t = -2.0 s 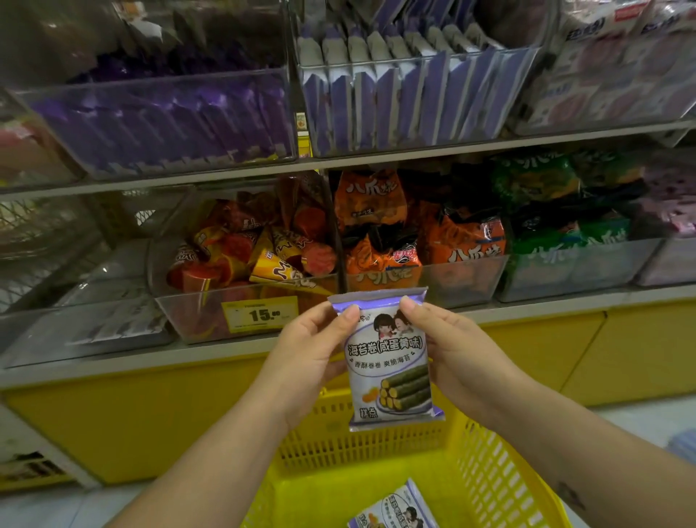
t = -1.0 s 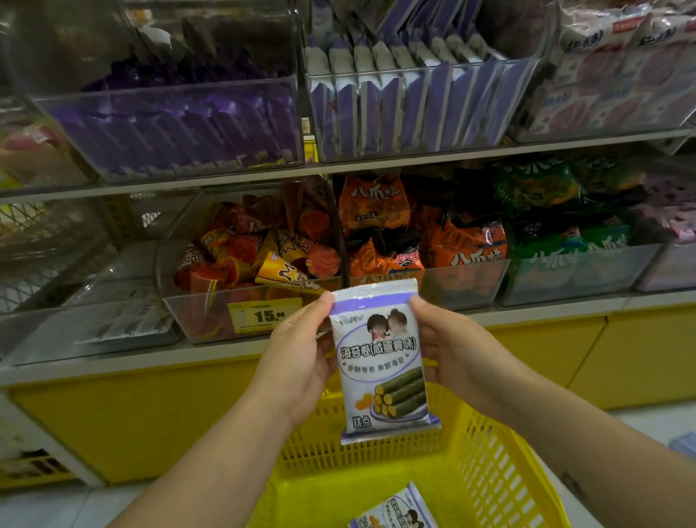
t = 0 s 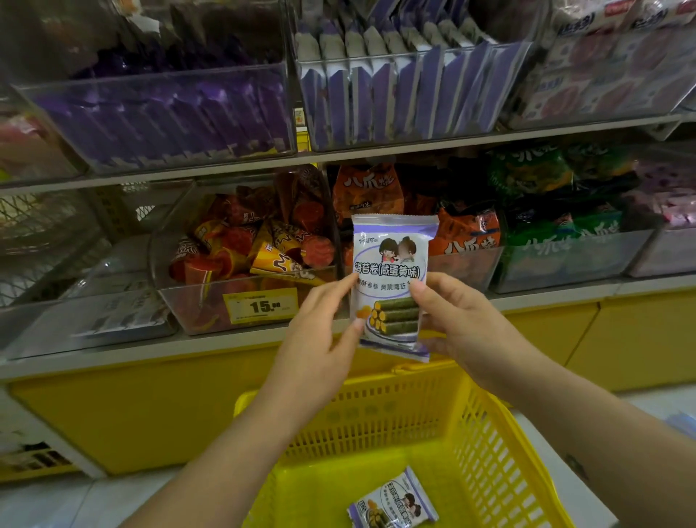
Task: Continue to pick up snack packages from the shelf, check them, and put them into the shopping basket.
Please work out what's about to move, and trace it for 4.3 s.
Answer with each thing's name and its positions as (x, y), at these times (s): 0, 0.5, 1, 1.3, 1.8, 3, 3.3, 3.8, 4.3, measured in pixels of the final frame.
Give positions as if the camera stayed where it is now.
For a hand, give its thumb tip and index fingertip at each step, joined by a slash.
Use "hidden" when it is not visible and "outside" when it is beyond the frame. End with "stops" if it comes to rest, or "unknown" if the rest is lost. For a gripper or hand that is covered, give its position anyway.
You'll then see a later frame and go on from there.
white and purple seaweed roll packet: (390, 285) (380, 312) (376, 313) (350, 286) (349, 288) (381, 312) (375, 314) (374, 321) (353, 285)
left hand: (364, 315)/(360, 261) (388, 334)/(389, 297) (356, 305)/(345, 266) (318, 285)/(318, 263) (316, 282)/(316, 260) (384, 347)/(342, 268) (370, 338)/(343, 272) (347, 301)/(356, 291) (358, 308)/(326, 253)
right hand: (407, 281)/(391, 280) (400, 292)/(407, 261) (385, 308)/(404, 222) (423, 292)/(392, 284) (402, 298)/(401, 308) (391, 301)/(368, 291) (382, 312)/(364, 295) (378, 320)/(358, 303) (381, 315)/(386, 247)

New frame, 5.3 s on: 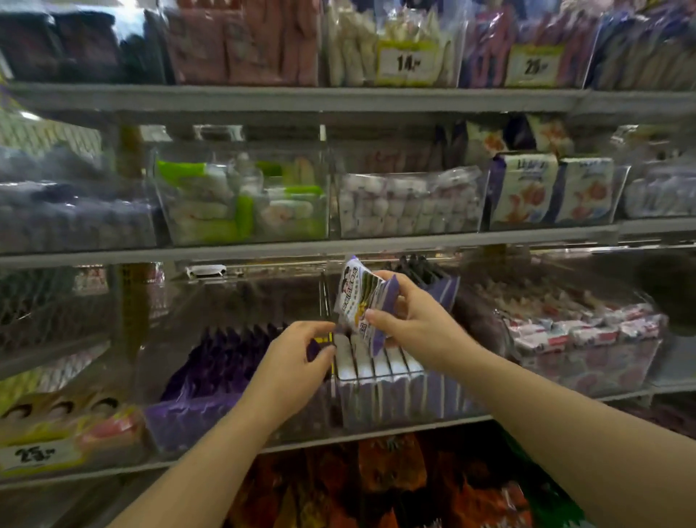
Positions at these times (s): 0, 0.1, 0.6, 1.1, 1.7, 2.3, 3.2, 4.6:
white and purple seaweed roll packet: (364, 303) (351, 297) (333, 295) (327, 306) (334, 307) (342, 309) (342, 309) hidden
white and purple seaweed roll packet: hidden hidden hidden hidden hidden hidden (369, 308) outside
left hand: (333, 343)/(340, 321) (330, 341)/(335, 318) (333, 326)/(335, 306) (332, 327)/(335, 305) (332, 326)/(335, 305) (331, 327)/(334, 303) (331, 327)/(334, 303) outside
right hand: (364, 313)/(364, 280) (349, 304)/(348, 276) (325, 294)/(334, 284) (334, 321)/(331, 311) (339, 321)/(343, 324) (367, 315)/(369, 317) (366, 290)/(366, 293) outside

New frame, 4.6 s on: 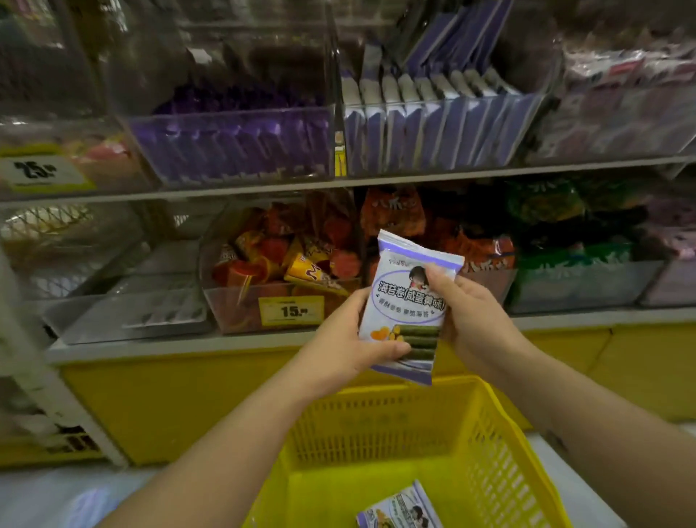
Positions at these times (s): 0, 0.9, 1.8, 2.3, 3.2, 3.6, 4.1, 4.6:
white and purple seaweed roll packet: (409, 308) (402, 357) (400, 332) (401, 310) (386, 310) (384, 297) (380, 293) (391, 299)
left hand: (404, 352)/(395, 297) (374, 313)/(389, 309) (381, 333)/(397, 321) (405, 327)/(395, 290) (369, 315)/(362, 271) (364, 305)/(346, 269) (400, 318)/(348, 249) (414, 351)/(394, 275)
right hand: (427, 270)/(401, 275) (412, 309)/(392, 314) (417, 317)/(392, 331) (412, 300)/(396, 302) (403, 330)/(391, 278) (410, 342)/(399, 275) (409, 338)/(399, 290) (426, 296)/(402, 297)

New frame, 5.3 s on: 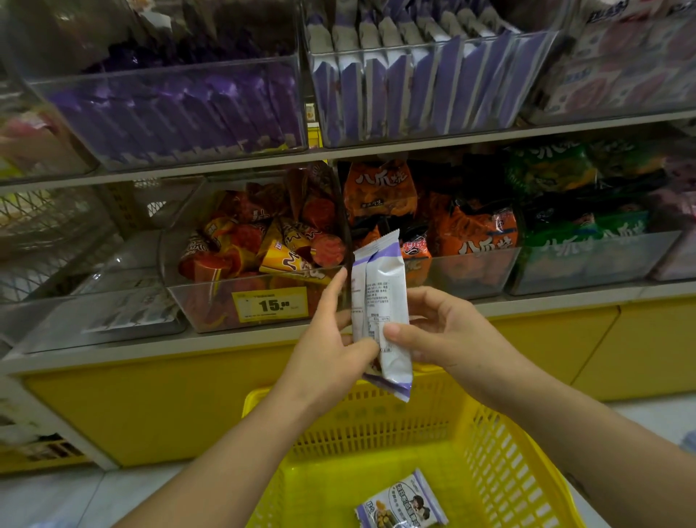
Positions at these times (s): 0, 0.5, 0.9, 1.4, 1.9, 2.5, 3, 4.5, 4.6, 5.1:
white and purple seaweed roll packet: (382, 316) (380, 329) (364, 298) (443, 49) outside outside hidden hidden hidden hidden
white and purple seaweed roll packet: hidden hidden hidden hidden hidden hidden hidden outside outside (367, 281)
left hand: (384, 340)/(353, 261) (353, 300)/(365, 303) (362, 310)/(329, 251) (403, 6)/(384, 8) outside outside outside outside outside (323, 239)/(349, 248)
right hand: (385, 333)/(379, 301) (383, 344)/(368, 310) (388, 321)/(401, 238) (409, 155)/outside outside outside (319, 6)/(332, 26) outside outside (393, 315)/(409, 295)

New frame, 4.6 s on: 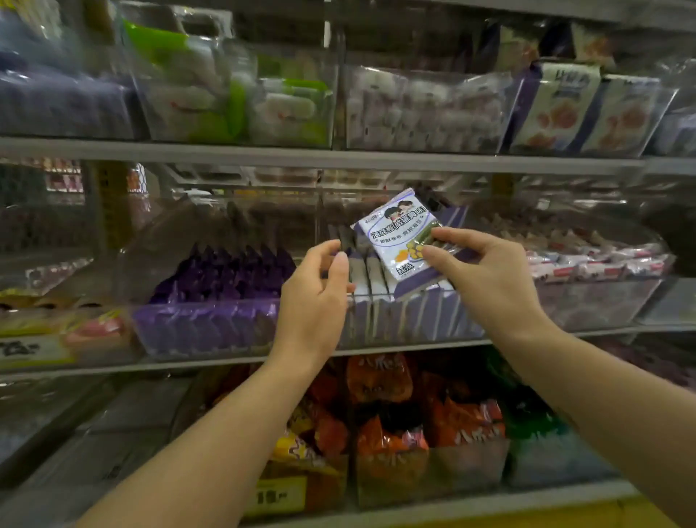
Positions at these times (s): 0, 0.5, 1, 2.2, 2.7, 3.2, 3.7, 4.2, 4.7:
white and purple seaweed roll packet: (406, 242) (375, 495) outside outside (408, 511) (406, 525) outside (379, 508) (385, 515)
left hand: (339, 250)/(348, 241) (336, 444)/(358, 451) (382, 509)/(396, 499) outside/(400, 524) (391, 526)/(393, 471) outside/(415, 506) outside/(392, 488) (351, 498)/(359, 466) outside/(366, 471)
right hand: (419, 247)/(425, 231) outside/(416, 518) (414, 500)/(389, 516) outside outside/(400, 505) outside/(398, 502) outside/(408, 496) outside/(401, 487) outside/(397, 501)

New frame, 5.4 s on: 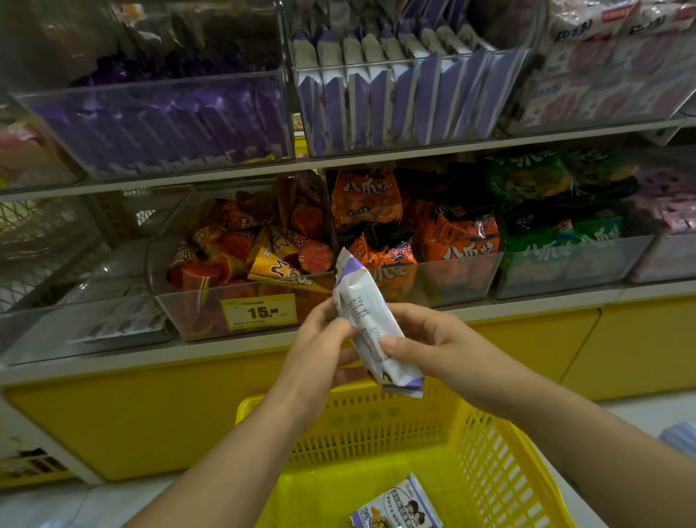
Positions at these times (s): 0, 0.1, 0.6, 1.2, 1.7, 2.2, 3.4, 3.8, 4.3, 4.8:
white and purple seaweed roll packet: (374, 324) (374, 325) (365, 304) outside outside outside outside outside (332, 2) (332, 2)
white and purple seaweed roll packet: hidden hidden hidden hidden hidden hidden (357, 26) outside outside (375, 136)
left hand: (357, 323)/(363, 297) (349, 313)/(366, 305) (367, 316)/(324, 255) outside outside outside outside outside outside (374, 149)/(310, 85)
right hand: (378, 340)/(361, 310) (379, 342)/(359, 312) (396, 309)/(399, 250) (366, 74)/outside outside (291, 6)/outside (353, 34)/(377, 32) outside outside (441, 145)/(431, 157)

